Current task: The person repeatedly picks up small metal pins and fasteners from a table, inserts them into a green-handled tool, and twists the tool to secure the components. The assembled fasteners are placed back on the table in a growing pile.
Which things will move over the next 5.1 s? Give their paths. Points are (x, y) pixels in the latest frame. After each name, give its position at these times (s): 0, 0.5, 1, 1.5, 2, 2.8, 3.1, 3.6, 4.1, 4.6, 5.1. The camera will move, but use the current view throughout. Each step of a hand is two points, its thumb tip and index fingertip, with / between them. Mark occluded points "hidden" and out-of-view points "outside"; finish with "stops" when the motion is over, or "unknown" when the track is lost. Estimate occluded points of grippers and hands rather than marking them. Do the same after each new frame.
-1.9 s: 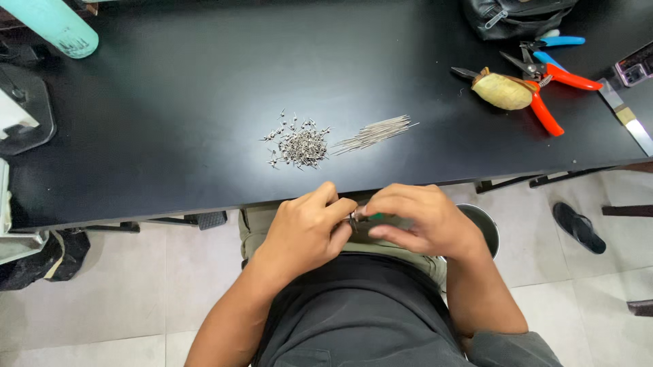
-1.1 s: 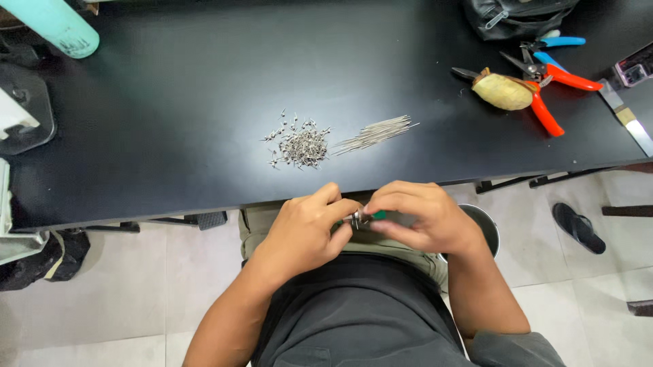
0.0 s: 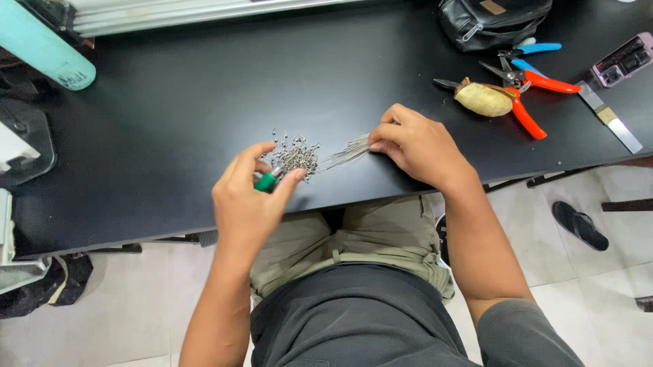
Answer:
green-handled tool with thin steel pin: (267, 180) (338, 231) (331, 225) (329, 225) (340, 227) (337, 230) (337, 232) (310, 204) (281, 202) (316, 219) (331, 226)
green twisting tool with brown socket: (390, 189) (389, 192) (388, 194) (367, 216) (376, 222) (370, 225) (370, 225) (402, 175) hidden hidden hidden
thin metal pin: hidden (360, 220) (349, 215) (345, 214) (355, 217) (355, 225) (354, 231) hidden hidden hidden hidden
left hand: (303, 171)/(274, 147) (349, 235)/(359, 212) (346, 231)/(352, 207) (345, 234)/(345, 207) (351, 234)/(350, 201) (343, 231)/(359, 195) (341, 236)/(359, 218) (325, 211)/(318, 157) (307, 193)/(295, 171) (337, 215)/(339, 198) (345, 226)/(355, 211)
right hand: (372, 144)/(377, 144) (365, 207)/(366, 209) (387, 202)/(365, 176) (377, 219)/(368, 223) (377, 202)/(385, 235) (368, 211)/(375, 232) (367, 231)/(362, 221) (391, 190)/(380, 161) (373, 142)/(384, 146) (372, 144)/(379, 142) (372, 180)/(373, 181)

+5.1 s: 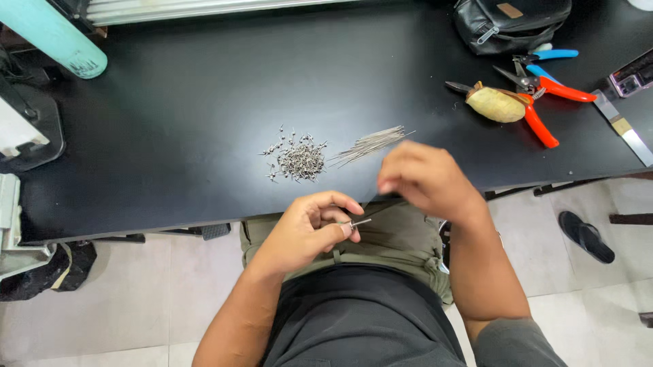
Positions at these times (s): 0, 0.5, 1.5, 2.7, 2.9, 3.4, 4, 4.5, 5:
green-handled tool with thin steel pin: (335, 227) (333, 230) (344, 226) (341, 229) (314, 206) (273, 181) (310, 217) (342, 230) (337, 235)
green twisting tool with brown socket: hidden (392, 192) (368, 219) (370, 225) (415, 180) hidden hidden hidden (394, 198)
thin metal pin: (371, 201) (356, 218) (353, 230) (358, 226) hidden hidden hidden hidden hidden
left hand: (348, 228)/(360, 213) (352, 234)/(361, 214) (342, 229)/(348, 225) (343, 230)/(358, 201) (330, 214)/(325, 166) (301, 166)/(282, 151) (330, 210)/(333, 196) (355, 232)/(366, 217) (354, 237)/(362, 220)
right hand: (378, 183)/(379, 184) (375, 198)/(361, 179) (365, 226)/(361, 208) (370, 218)/(370, 240) (407, 192)/(399, 166) (377, 150)/(378, 135) (389, 150)/(394, 152) (384, 182)/(388, 184) (374, 206)/(360, 192)

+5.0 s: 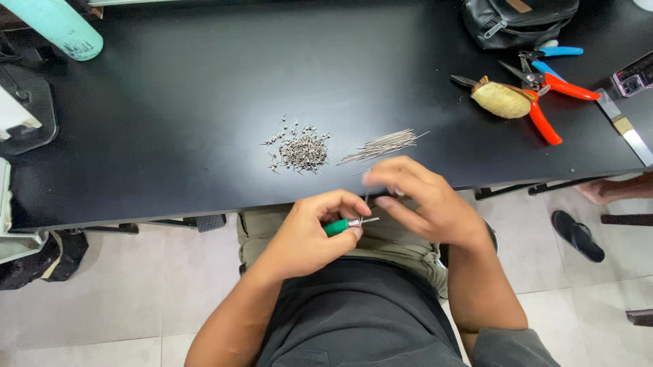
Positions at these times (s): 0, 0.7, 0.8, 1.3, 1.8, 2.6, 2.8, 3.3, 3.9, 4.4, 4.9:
green-handled tool with thin steel pin: (339, 226) (337, 228) (341, 225) (342, 226) (348, 226) (313, 194) (270, 164) (337, 213) (344, 225) (337, 215) (345, 222)
green twisting tool with brown socket: (398, 191) (370, 224) (374, 221) (375, 224) (373, 222) (427, 165) hidden hidden hidden (379, 206) (381, 219)
thin metal pin: (365, 204) (359, 220) (359, 210) (357, 217) (362, 224) hidden hidden hidden hidden hidden hidden
thin metal pin: hidden hidden hidden hidden hidden hidden hidden hidden (373, 203) (351, 190) (361, 214)
left hand: (356, 229)/(365, 212) (352, 235)/(359, 218) (353, 233)/(351, 213) (347, 223)/(361, 202) (347, 227)/(359, 217) (335, 197)/(328, 152) (299, 154)/(277, 139) (354, 219)/(360, 203) (362, 230)/(373, 212) (356, 220)/(357, 201) (357, 230)/(369, 203)
right hand: (378, 198)/(364, 183) (379, 232)/(371, 234) (376, 213)/(382, 227) (377, 206)/(395, 234) (372, 209)/(375, 234) (415, 175)/(404, 152) (398, 157)/(397, 140) (393, 151)/(396, 155) (389, 189)/(376, 179) (383, 211)/(380, 209) (384, 197)/(388, 237)

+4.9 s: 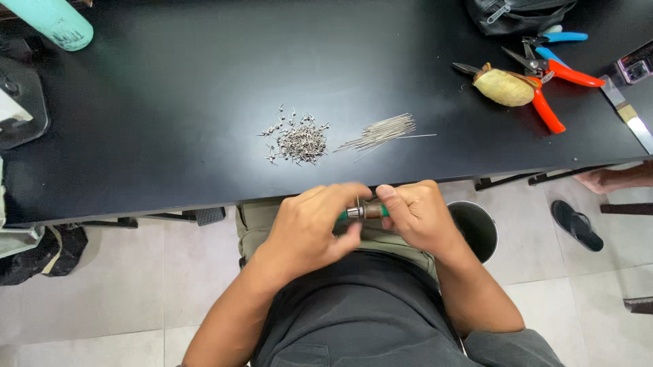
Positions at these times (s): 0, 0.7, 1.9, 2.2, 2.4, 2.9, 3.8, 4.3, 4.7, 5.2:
green-handled tool with thin steel pin: (343, 214) (339, 213) (276, 166) (328, 209) (334, 211) (335, 211) (335, 209) (339, 217) (343, 218) (334, 212)
green twisting tool with brown socket: (380, 211) (375, 208) hidden hidden hidden hidden (397, 195) (378, 213) (375, 215) (392, 192)
thin metal pin: hidden hidden hidden hidden hidden hidden (353, 197) (360, 197) (366, 212) (382, 192)
left hand: (355, 222)/(367, 195) (346, 209)/(363, 185) (308, 157)/(290, 133) (352, 208)/(355, 188) (357, 210)/(362, 194) (357, 211)/(366, 199) (353, 216)/(358, 194) (355, 224)/(361, 206) (356, 221)/(361, 208) (354, 218)/(361, 206)
right hand: (382, 188)/(387, 229) (377, 202)/(369, 204) (398, 129)/(402, 131) (396, 121)/(398, 126) (397, 121)/(398, 127) (402, 128)/(401, 128) (391, 204)/(383, 183) (388, 214)/(380, 227) (379, 202)/(368, 212) (398, 191)/(391, 182)

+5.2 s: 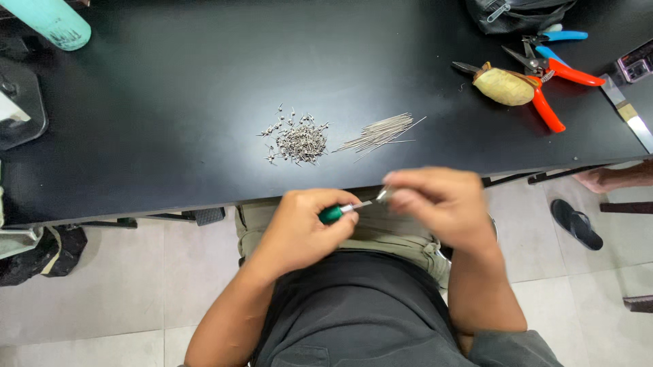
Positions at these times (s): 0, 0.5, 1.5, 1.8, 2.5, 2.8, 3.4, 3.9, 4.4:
green-handled tool with thin steel pin: (333, 213) (313, 198) (335, 210) (336, 215) (335, 213) (341, 217) (333, 212) (340, 214) (340, 217)
green twisting tool with brown socket: (391, 194) hidden hidden hidden (374, 209) stops
thin metal pin: (381, 195) (381, 181) (382, 152) stops
thin metal pin: hidden hidden (367, 200) (361, 211) (358, 206) (360, 199) (357, 207) (358, 204) (358, 212)
left hand: (352, 219)/(359, 207) (330, 199)/(336, 187) (349, 215)/(363, 195) (355, 221)/(366, 208) (352, 219)/(357, 202) (355, 222)/(359, 203) (351, 218)/(355, 202) (358, 230)/(353, 194) (344, 216)/(360, 204)
right hand: (397, 192)/(389, 183) (387, 134)/(391, 132) (373, 185)/(377, 190) (364, 198)/(368, 204) (376, 214)/(376, 225) (382, 203)/(380, 221) (378, 203)/(379, 207) (379, 186)/(388, 233) (380, 192)/(387, 221)

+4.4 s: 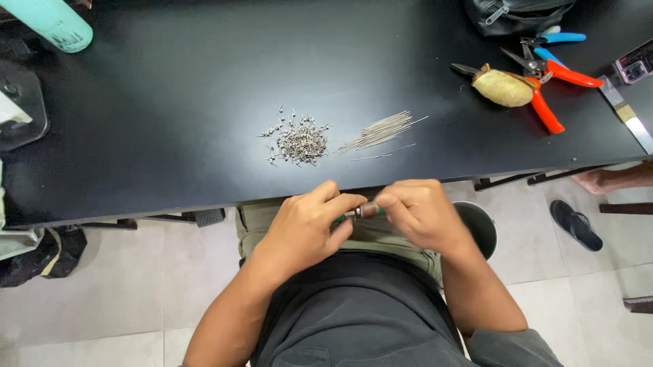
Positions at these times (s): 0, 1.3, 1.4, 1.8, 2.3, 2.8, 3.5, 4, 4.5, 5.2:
green-handled tool with thin steel pin: (341, 217) (270, 155) (273, 158) (321, 202) (329, 206) (331, 208) (338, 216) (335, 208) (347, 214) (349, 211)
thin metal pin: hidden hidden hidden hidden hidden hidden (370, 194) (352, 186) (362, 212) (362, 209)
left hand: (345, 216)/(360, 204) (299, 148)/(277, 125) (304, 149)/(282, 126) (342, 201)/(345, 180) (350, 205)/(359, 190) (350, 205)/(359, 193) (355, 221)/(367, 203) (353, 213)/(354, 194) (344, 215)/(356, 206) (346, 208)/(361, 200)
right hand: (380, 192)/(387, 220) (402, 141)/(402, 126) (394, 132)/(398, 130) (383, 156)/(387, 129) (386, 124)/(389, 130) (391, 120)/(397, 128) (383, 175)/(371, 170) (387, 201)/(380, 210) (372, 188)/(382, 215) (375, 195)/(377, 215)

